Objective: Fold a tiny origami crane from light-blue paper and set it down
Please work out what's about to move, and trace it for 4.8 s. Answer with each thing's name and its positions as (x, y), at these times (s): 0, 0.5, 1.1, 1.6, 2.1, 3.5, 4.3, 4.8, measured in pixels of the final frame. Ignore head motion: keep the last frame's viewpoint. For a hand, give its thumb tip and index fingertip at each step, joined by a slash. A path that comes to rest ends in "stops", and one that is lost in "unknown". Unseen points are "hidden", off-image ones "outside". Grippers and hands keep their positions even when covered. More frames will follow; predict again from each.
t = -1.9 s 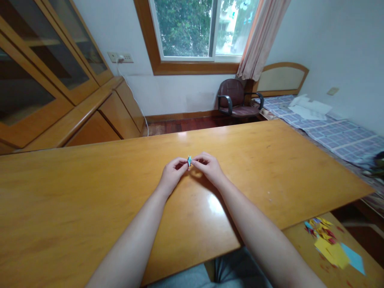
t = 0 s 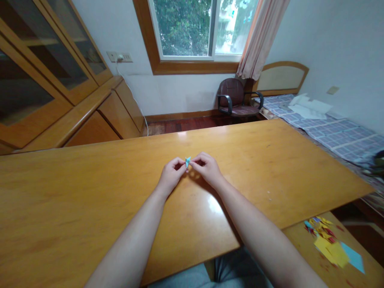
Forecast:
left hand: (189, 166)/(186, 168) (187, 162)/(186, 162) (186, 163)/(187, 163) (187, 163)/(185, 165) (187, 162)/(187, 158) (186, 161)/(185, 157) (185, 161)/(182, 155) (183, 160)/(182, 155)
right hand: (190, 163)/(192, 166) (191, 161)/(192, 163) (191, 162)/(191, 164) (190, 163)/(191, 165) (191, 162)/(191, 164) (196, 156)/(195, 158) (200, 153)/(199, 154) (200, 153)/(199, 155)

